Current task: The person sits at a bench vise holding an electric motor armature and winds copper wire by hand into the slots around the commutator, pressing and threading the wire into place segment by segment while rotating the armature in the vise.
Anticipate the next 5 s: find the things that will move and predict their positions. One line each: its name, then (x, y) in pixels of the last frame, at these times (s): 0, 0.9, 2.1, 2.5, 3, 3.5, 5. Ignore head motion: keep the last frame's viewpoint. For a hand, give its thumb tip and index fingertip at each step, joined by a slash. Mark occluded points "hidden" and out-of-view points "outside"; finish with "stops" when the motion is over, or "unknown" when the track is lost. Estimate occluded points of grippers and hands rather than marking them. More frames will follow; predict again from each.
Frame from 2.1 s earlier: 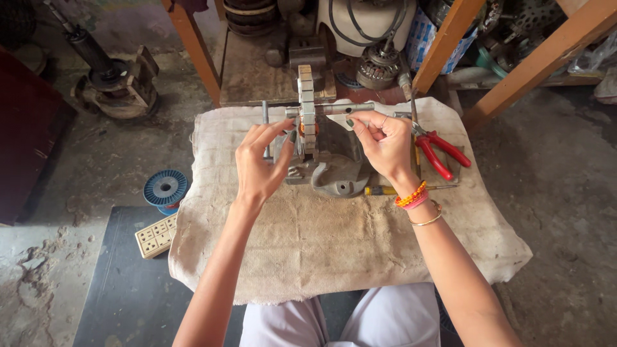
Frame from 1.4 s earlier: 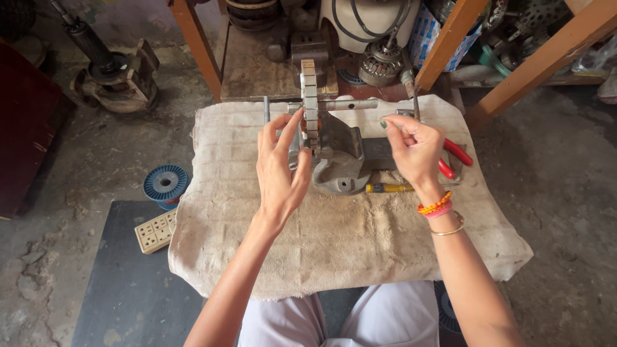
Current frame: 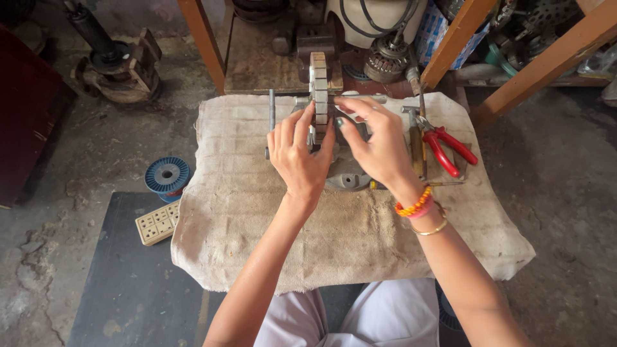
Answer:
left hand: (326, 124)/(310, 103) (328, 127)/(313, 104) (318, 91)/(309, 110) (306, 99)/(305, 107) (298, 104)/(297, 108) (297, 102)/(295, 94) (302, 120)/(308, 112)
right hand: (344, 122)/(340, 101) (343, 111)/(340, 105) (342, 108)/(336, 103) (337, 115)/(328, 105) (340, 127)/(335, 121) (343, 119)/(341, 115) (365, 122)/(349, 114)

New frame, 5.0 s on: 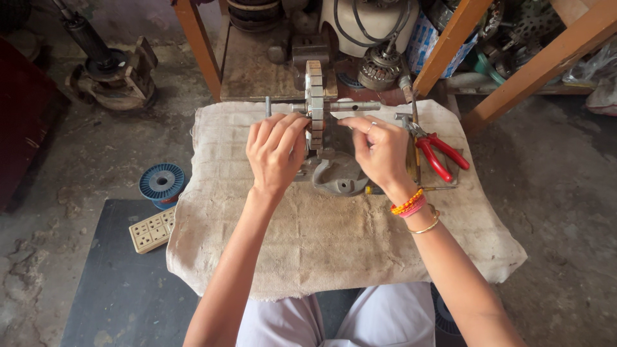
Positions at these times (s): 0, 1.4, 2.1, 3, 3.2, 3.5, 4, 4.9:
thin copper wire: (334, 119) (338, 124) (337, 111) (329, 101) (325, 103) (324, 102) (324, 104) (310, 108)
left hand: (298, 127)/(303, 118) (328, 123)/(324, 71) (326, 115)/(324, 72) (321, 94)/(323, 82) (321, 94)/(323, 80) (318, 98)/(321, 80) (307, 107)/(311, 94) (293, 110)/(293, 103)
right hand: (359, 128)/(343, 121) (357, 144)/(345, 126) (346, 116)/(342, 110) (356, 105)/(336, 109) (330, 118)/(326, 108) (327, 115)/(323, 110) stops

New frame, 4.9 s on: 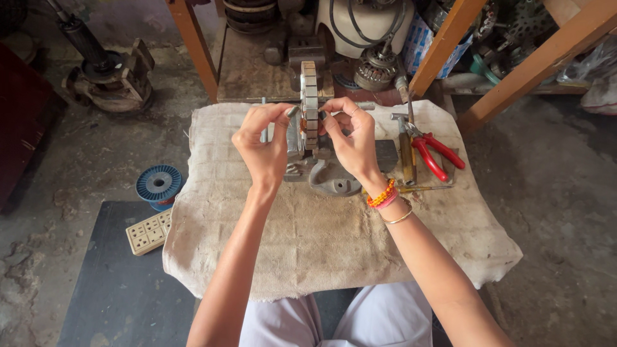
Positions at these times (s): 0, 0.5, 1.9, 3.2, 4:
thin copper wire: (307, 109) (297, 112) (347, 131) hidden (330, 118)
left hand: (289, 110)/(289, 104) (279, 116)/(281, 111) (294, 141)/(298, 117) (314, 133)/(322, 127) (322, 133)/(325, 123)
right hand: (322, 115)/(321, 113) (323, 134)/(321, 136) (379, 139)/(379, 136) (388, 150)/(397, 126) (340, 131)/(332, 116)

